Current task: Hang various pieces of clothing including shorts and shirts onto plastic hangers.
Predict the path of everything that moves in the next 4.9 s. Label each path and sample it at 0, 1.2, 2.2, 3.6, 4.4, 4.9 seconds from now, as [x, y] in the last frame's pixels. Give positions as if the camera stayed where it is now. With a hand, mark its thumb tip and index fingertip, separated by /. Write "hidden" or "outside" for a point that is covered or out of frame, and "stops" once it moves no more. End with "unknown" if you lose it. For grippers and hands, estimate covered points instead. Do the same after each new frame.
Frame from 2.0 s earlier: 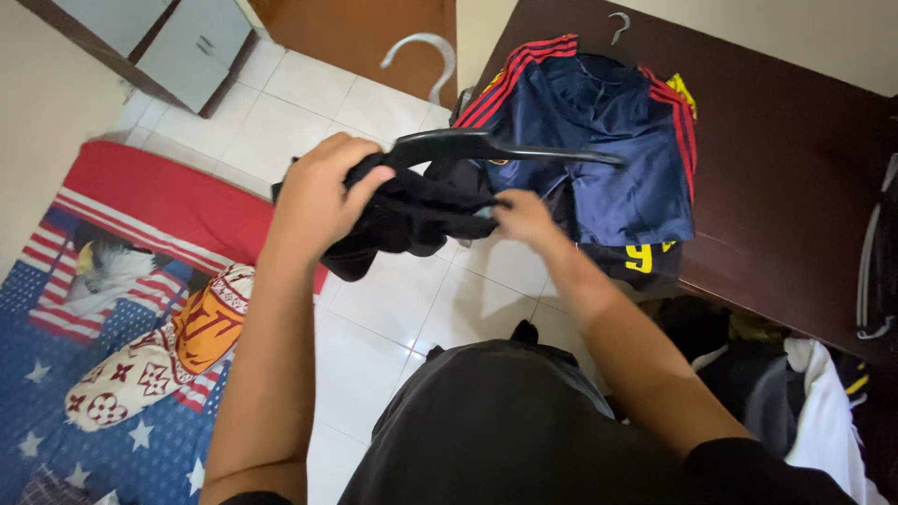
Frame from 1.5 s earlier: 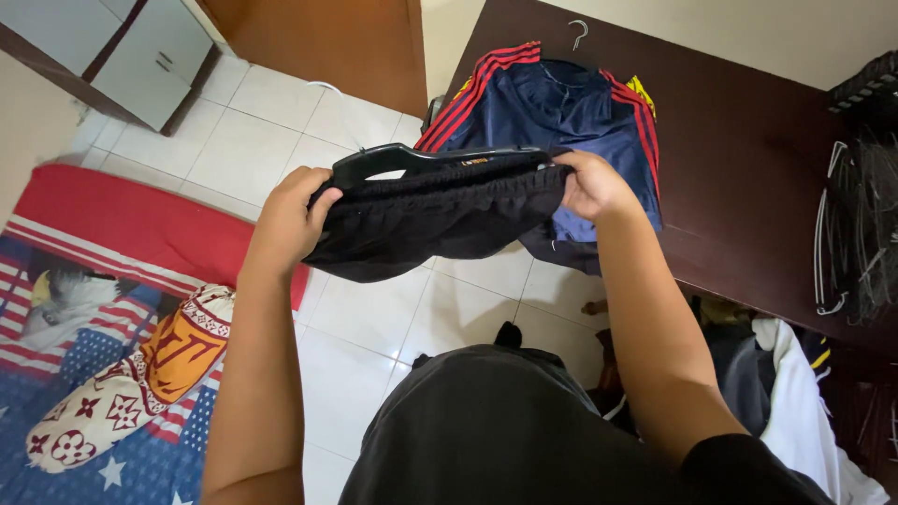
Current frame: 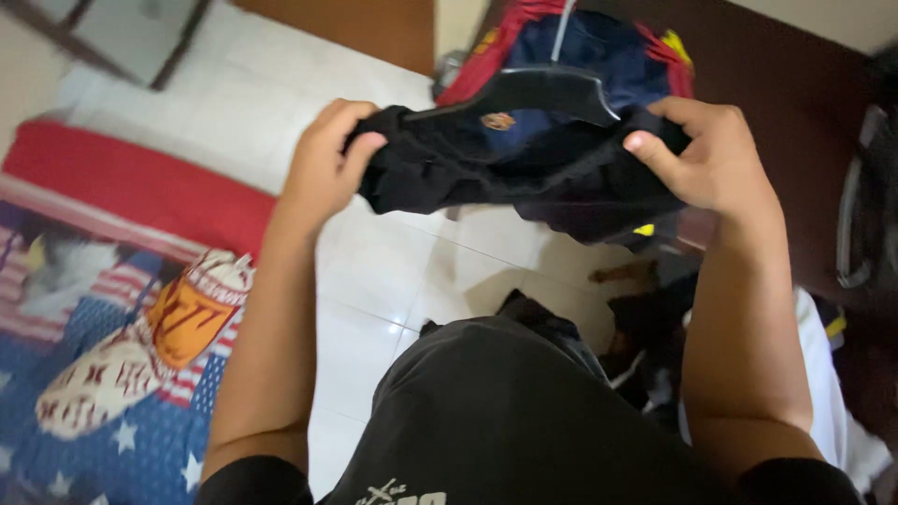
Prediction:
plain black shorts: [512, 175] [557, 128] [562, 112] stops
black plastic hanger: [540, 91] [600, 16] stops
white shorts: [828, 393] [828, 393] [828, 393] [737, 242] [802, 213] [831, 222]
left hand: [379, 134]/[371, 114] [515, 24]/[516, 6] [695, 284]/[717, 267] [683, 220]/[685, 220] [793, 197]/[798, 196] [819, 208]/[818, 208]
right hand: [632, 140]/[649, 126] [656, 75]/[681, 37] [743, 378]/[782, 384] [815, 250]/[793, 249] [887, 221]/outside outside

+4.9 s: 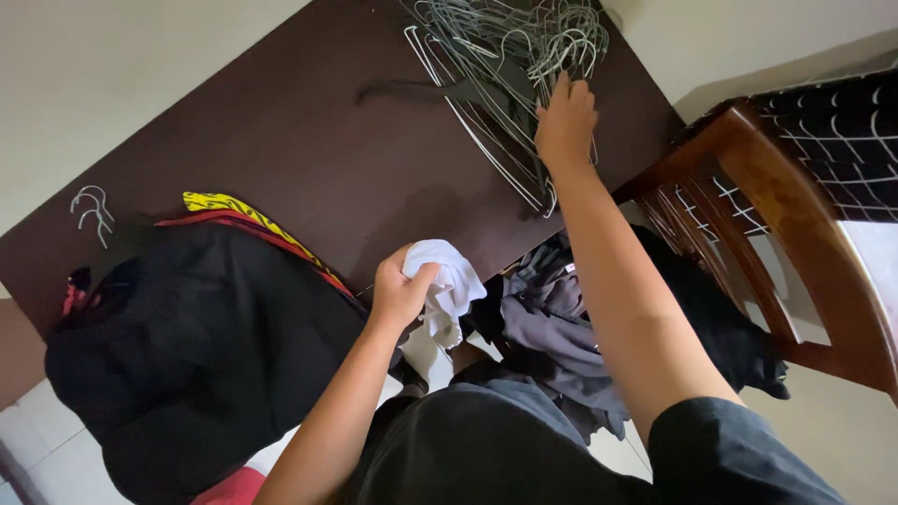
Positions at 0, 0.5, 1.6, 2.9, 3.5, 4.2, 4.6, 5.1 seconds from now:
white shorts: [446, 285] [440, 288] outside outside outside outside outside outside
wire hanger: hidden [517, 119] outside outside outside outside outside outside
left hand: [434, 262]/[439, 253] [421, 274]/[428, 266] outside outside outside outside outside outside
right hand: [541, 110]/[564, 74] [491, 159]/[500, 141] outside outside outside outside outside outside

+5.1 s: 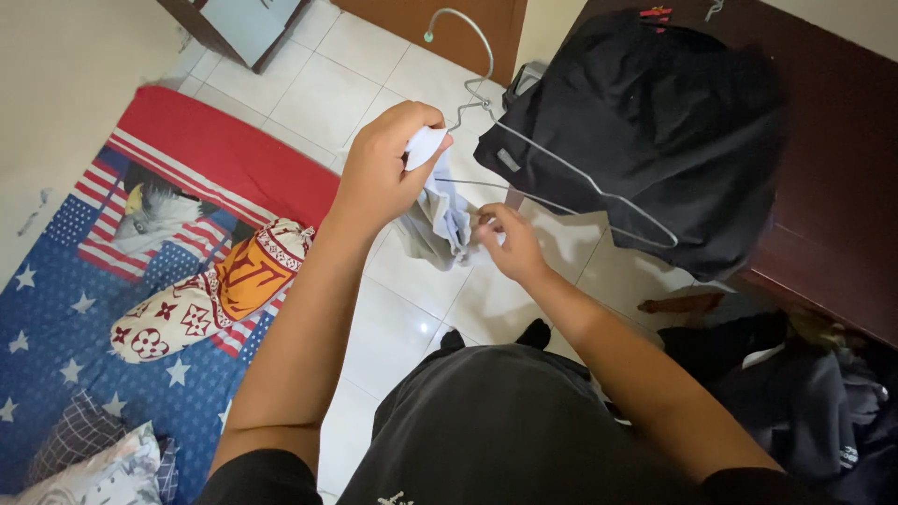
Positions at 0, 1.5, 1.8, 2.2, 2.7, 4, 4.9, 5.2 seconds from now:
white shorts: [438, 203] [480, 207] [486, 205] [496, 195] [497, 217] [540, 216] [685, 117] [638, 156]
wire hanger: [512, 161] [463, 195] [455, 175] [455, 172] [487, 170] [558, 140] outside [729, 20]
left hand: [449, 141]/[438, 127] [389, 193]/[402, 169] [390, 186]/[396, 156] [426, 180]/[428, 169] [424, 172]/[429, 144] [445, 139]/[435, 144] outside outside
right hand: [478, 229]/[480, 215] [550, 201]/[569, 210] [573, 189]/[584, 203] [530, 216]/[540, 176] [552, 187]/[559, 189] [634, 184]/[652, 154] outside [784, 60]/[784, 40]

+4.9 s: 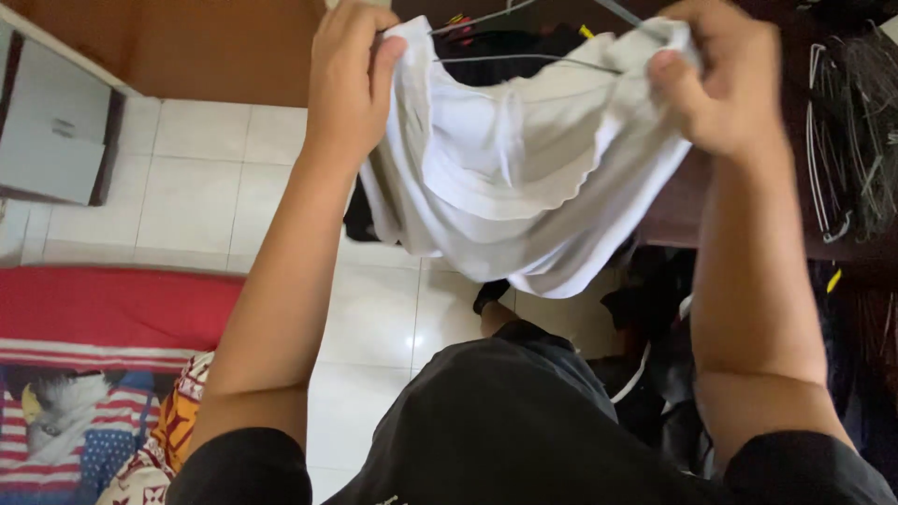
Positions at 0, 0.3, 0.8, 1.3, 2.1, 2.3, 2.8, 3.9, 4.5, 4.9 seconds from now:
white shorts: [512, 161] [501, 179] [479, 204] [475, 153] [451, 143] stops
wire hanger: [533, 28] [512, 44] [490, 66] [466, 49] stops
black shorts with yellow stripes: hidden hidden hidden [806, 305] [806, 305] [812, 350] [811, 380] [700, 233] [711, 235] [699, 245]
left hand: [398, 42]/[389, 35] [435, 35]/[431, 38] [424, 58]/[418, 60] [584, 148]/[586, 124] [714, 356]/[736, 327] [725, 354]/[742, 322] [756, 336]/[737, 321] [765, 175]/[821, 222] [754, 181]/[798, 223] [742, 190]/[777, 234]
right hand: [662, 58]/[662, 40] [585, 49]/[577, 30] [563, 84]/[576, 54] [666, 261]/[697, 251] [783, 373]/[800, 371] [820, 385]/[838, 388] [877, 431]/[844, 410] [844, 200]/[866, 197] [868, 188]/outside [891, 185]/outside

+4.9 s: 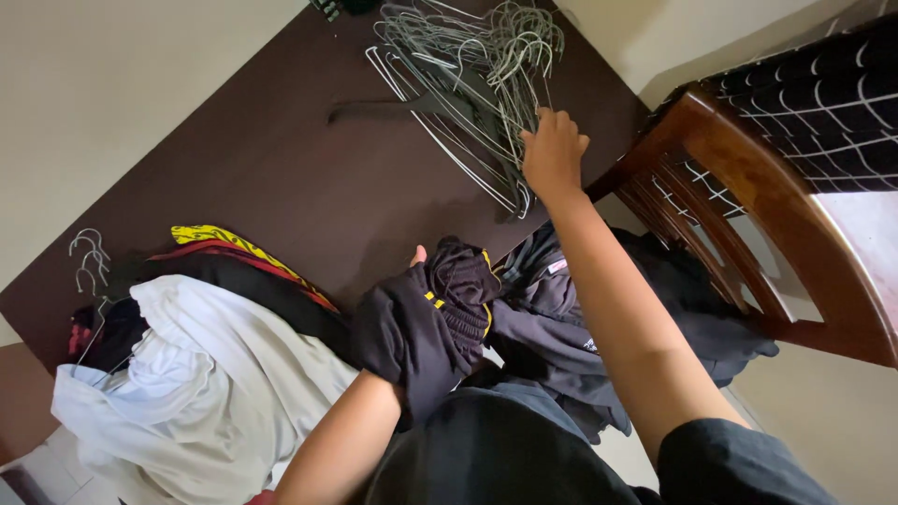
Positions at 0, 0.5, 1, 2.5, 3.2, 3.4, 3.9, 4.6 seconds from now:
black shorts with yellow stripes: [428, 320] [425, 328] [389, 276] [415, 276] stops
left hand: [418, 246]/[474, 260] [405, 244]/[464, 258] [356, 205]/[405, 213] [497, 155]/[478, 121] [467, 63]/[457, 25] [470, 63]/[471, 52] [467, 65]/[468, 55] [387, 52]/[389, 52]
right hand: [525, 134]/[540, 109] [519, 150]/[538, 115] [511, 152]/[513, 142] [532, 92]/[539, 92] [536, 107]/[538, 111] [534, 112]/[532, 113] [542, 113]/[537, 119] [559, 118]/[556, 116]

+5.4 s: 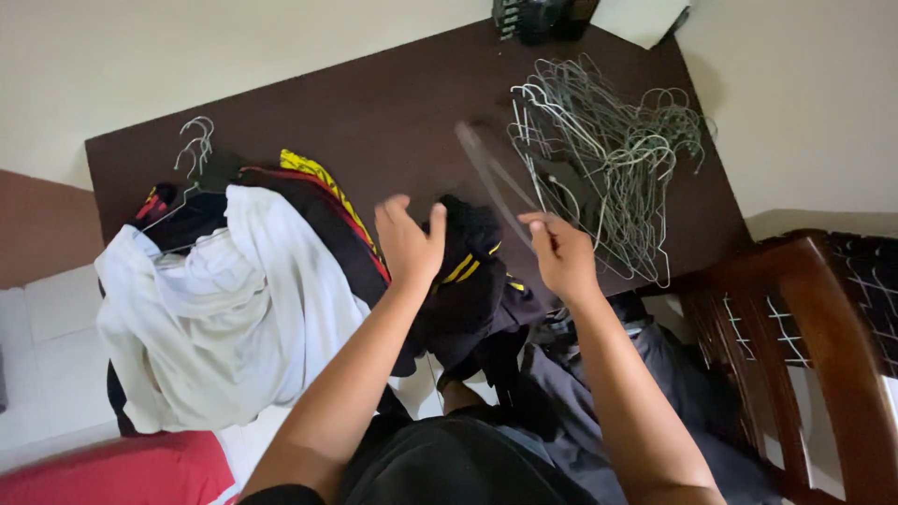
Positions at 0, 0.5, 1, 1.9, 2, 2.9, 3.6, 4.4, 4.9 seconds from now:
black shorts with yellow stripes: [463, 281] [456, 315] outside outside outside outside outside outside outside
wire hanger: [526, 196] [475, 261] outside outside outside outside outside outside outside
left hand: [446, 210]/[418, 198] [426, 311]/[434, 303] outside outside outside outside outside outside outside
right hand: [531, 224]/[521, 219] [491, 245]/[484, 239] outside outside outside outside outside outside outside

